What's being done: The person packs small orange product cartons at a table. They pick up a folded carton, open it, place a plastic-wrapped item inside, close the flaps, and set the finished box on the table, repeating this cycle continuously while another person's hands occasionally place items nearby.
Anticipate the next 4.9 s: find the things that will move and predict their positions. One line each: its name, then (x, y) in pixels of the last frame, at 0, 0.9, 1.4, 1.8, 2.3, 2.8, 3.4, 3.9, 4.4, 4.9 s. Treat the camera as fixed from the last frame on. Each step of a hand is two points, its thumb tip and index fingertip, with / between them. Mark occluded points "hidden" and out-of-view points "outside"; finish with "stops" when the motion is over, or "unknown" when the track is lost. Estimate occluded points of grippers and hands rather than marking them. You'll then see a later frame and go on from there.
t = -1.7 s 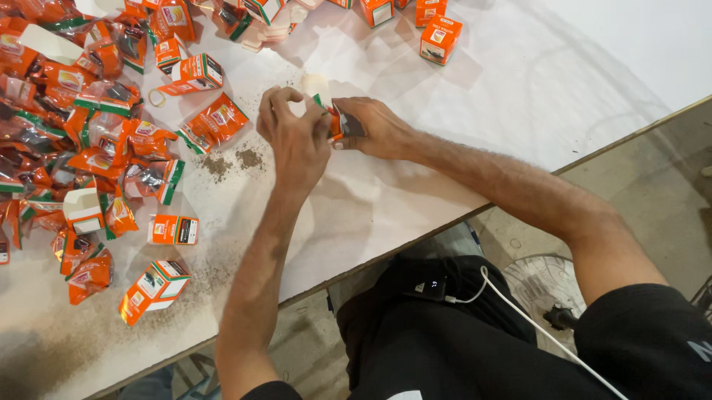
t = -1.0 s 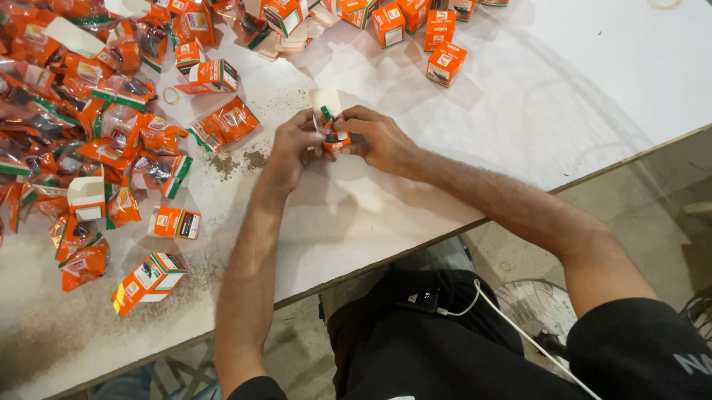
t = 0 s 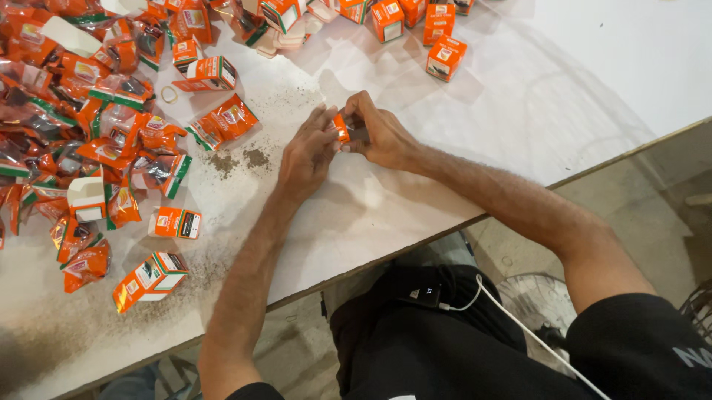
orange product carton: (346, 128) (411, 14) hidden hidden hidden hidden hidden hidden hidden hidden
orange product carton: (283, 12) (286, 9) (343, 71) (330, 122) (348, 127) (339, 126) (336, 129) (328, 131) (337, 132) (341, 131)
orange plastic-wrapped item: (222, 123) (222, 123) (222, 123) (239, 114) (331, 115) (327, 119) (323, 121) (322, 126) hidden hidden
left hand: (338, 143)/(333, 134) (298, 50)/(275, 7) (346, 121)/(329, 81) (254, 125)/(242, 106) (331, 135)/(329, 118) (328, 126)/(303, 93) (320, 112)/(324, 119) (301, 122)/(323, 117) (328, 139)/(331, 114) (327, 142)/(328, 133)
right hand: (340, 149)/(350, 113) (409, 27)/outside (339, 97)/(334, 79) (335, 147)/(326, 111) (340, 153)/(333, 123) (337, 155)/(330, 118) (343, 150)/(332, 113) (344, 149)/(329, 122) (342, 146)/(343, 117) (337, 150)/(347, 118)

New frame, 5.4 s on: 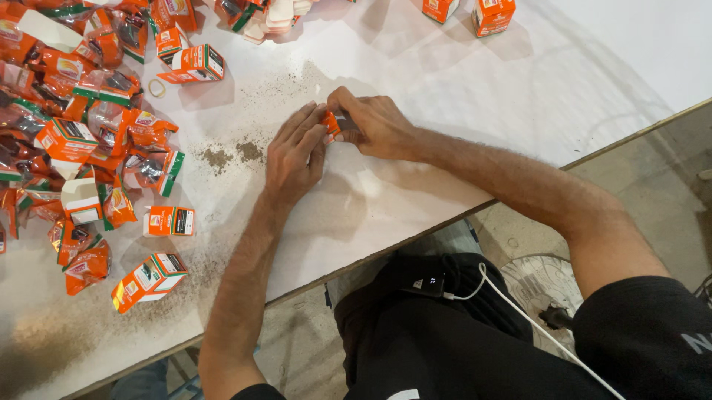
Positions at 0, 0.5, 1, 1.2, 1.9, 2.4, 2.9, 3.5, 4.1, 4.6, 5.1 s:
orange product carton: (196, 64) (196, 64) (196, 64) (196, 64) (264, 56) (326, 72) (323, 111) (336, 124) (320, 123) stops
orange plastic-wrapped item: (236, 13) (236, 13) (236, 13) (236, 13) (236, 13) outside (258, 95) (322, 119) (307, 120) hidden hidden
left hand: (323, 136)/(323, 129) (321, 134)/(320, 126) (324, 132)/(323, 125) (323, 140)/(327, 129) (278, 69)/(255, 47) outside (272, 117)/(252, 104) (320, 121)/(319, 116) (320, 123)/(317, 106) (314, 113)/(317, 101) (321, 130)/(316, 122)
right hand: (335, 140)/(334, 105) (332, 140)/(331, 105) (332, 141)/(330, 106) (335, 141)/(329, 111) (324, 94)/(319, 61) (327, 105)/(333, 63) (327, 142)/(321, 105) (328, 146)/(317, 111) (337, 140)/(319, 115) (332, 141)/(325, 116) (325, 142)/(332, 102)

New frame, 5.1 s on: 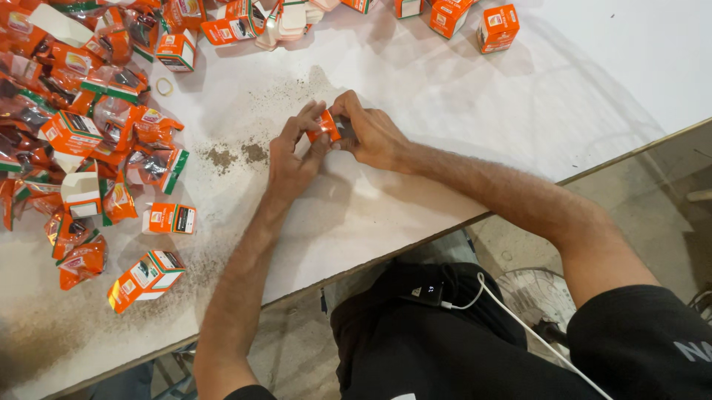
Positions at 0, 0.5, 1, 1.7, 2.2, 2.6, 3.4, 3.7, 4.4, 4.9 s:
orange product carton: (169, 219) (169, 219) (169, 219) (317, 131) (332, 126) (333, 125) (316, 136) (320, 136) (329, 132) (326, 133)
orange plastic-wrapped item: (158, 168) (158, 168) (158, 168) (158, 168) (282, 120) (324, 127) (302, 127) hidden hidden hidden
left hand: (327, 135)/(322, 127) (328, 140)/(329, 140) (316, 157)/(327, 136) (215, 166)/(206, 127) (284, 138)/(279, 116) (327, 139)/(314, 120) (312, 121)/(309, 111) (309, 121)/(314, 114) (319, 141)/(320, 129) (316, 143)/(314, 131)
right hand: (329, 147)/(339, 108) (331, 147)/(337, 110) (343, 144)/(334, 127) (324, 158)/(312, 110) (339, 149)/(329, 114) (331, 152)/(325, 114) (342, 148)/(316, 113) (343, 147)/(321, 121) (335, 146)/(323, 120) (329, 148)/(317, 118)

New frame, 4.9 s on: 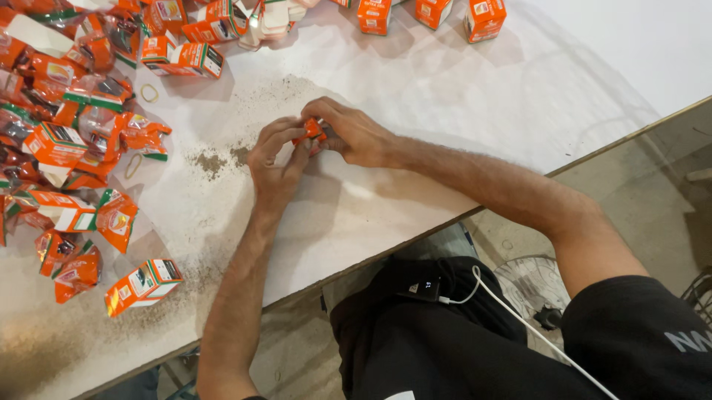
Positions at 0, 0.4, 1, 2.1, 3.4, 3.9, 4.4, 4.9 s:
bunch of flat folded cartons: hidden hidden hidden hidden (263, 92) (258, 100) (273, 141) (141, 246)
left hand: (306, 143)/(304, 130) (310, 143)/(307, 137) (306, 150)/(304, 138) (299, 142)/(281, 126) (163, 95)/(121, 81) (178, 187)/(140, 168) (294, 157)/(250, 119) (140, 261)/(119, 266)
right hand: (320, 147)/(305, 117) (319, 149)/(302, 118) (321, 146)/(295, 101) unknown

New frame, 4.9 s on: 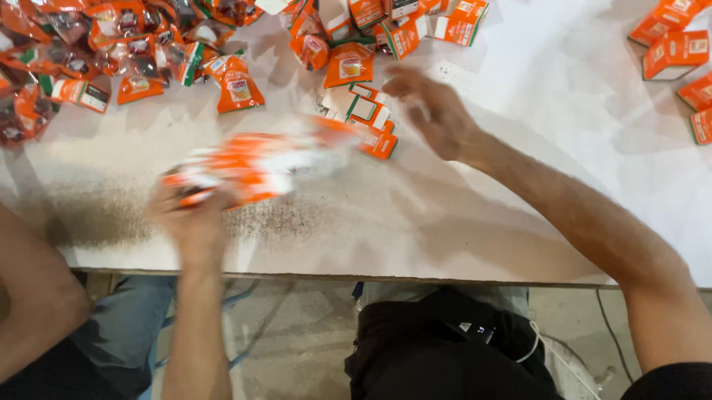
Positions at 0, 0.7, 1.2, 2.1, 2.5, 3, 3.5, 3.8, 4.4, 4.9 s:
orange product carton: (292, 133) (292, 133) (260, 117) (465, 155) (472, 169) (472, 160) (473, 160) (470, 157) (457, 155) (458, 150)
orange plastic-wrapped item: (235, 84) (235, 84) (235, 84) (396, 154) (448, 158) (447, 149) (444, 143) (439, 143) (436, 142) hidden
bunch of flat folded cartons: (239, 172) (112, 185) stops
bunch of flat folded cartons: (360, 116) (344, 208) (175, 201) (209, 217) stops
left hand: (231, 185)/(214, 182) (339, 227)/(332, 192) (171, 159)/(163, 138) (399, 160)/(393, 145) (436, 174)/(442, 157) (445, 172)/(442, 150) (434, 156)/(436, 147) (440, 143)/(433, 130) (417, 138)/(430, 136) (426, 163)/(431, 140)
right hand: (407, 116)/(387, 78) (347, 206)/(325, 173) (264, 123)/(238, 98) (429, 178)/(439, 132) (434, 175)/(447, 132) (435, 172)/(446, 128) (433, 172)/(447, 128) (433, 173)/(450, 128) (439, 169)/(443, 143) (424, 165)/(449, 131)

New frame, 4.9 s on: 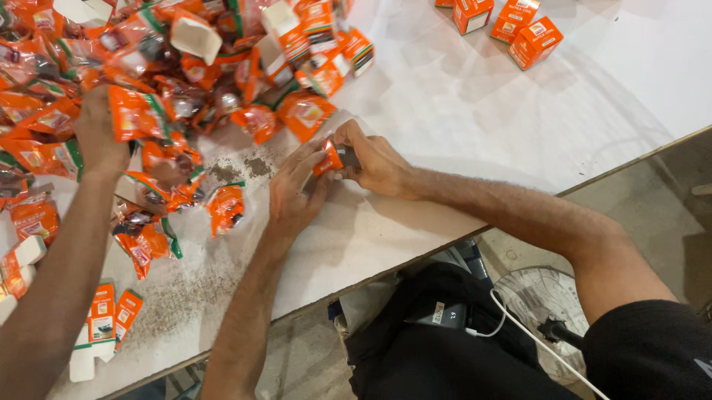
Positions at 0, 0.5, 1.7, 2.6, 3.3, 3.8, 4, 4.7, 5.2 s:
orange product carton: (334, 159) (339, 162) (486, 8) stops
orange product carton: (326, 73) (326, 73) (417, 40) (356, 146) (340, 147) (339, 147) (350, 142) (360, 129) (450, 15)
orange plastic-wrapped item: (305, 113) (305, 113) (327, 101) (348, 143) (326, 139) hidden hidden hidden hidden
orange product carton: (356, 51) (356, 51) (356, 51) (356, 51) (356, 51) (356, 51) (356, 51) (356, 51) (389, 33)
left hand: (331, 174)/(324, 154) (331, 173)/(327, 162) (332, 128)/(319, 86) (349, 154)/(336, 131) (335, 135)/(332, 134) (328, 139)/(328, 129) (337, 148)/(336, 127) (341, 149)/(339, 126) (391, 63)/(379, 22)
right hand: (334, 176)/(340, 138) (341, 174)/(336, 152) (408, 56)/(431, 4) (351, 172)/(341, 136) (356, 163)/(342, 125) (354, 165)/(338, 138) (346, 162)/(350, 132) (368, 134)/(365, 101) (398, 58)/(410, 27)

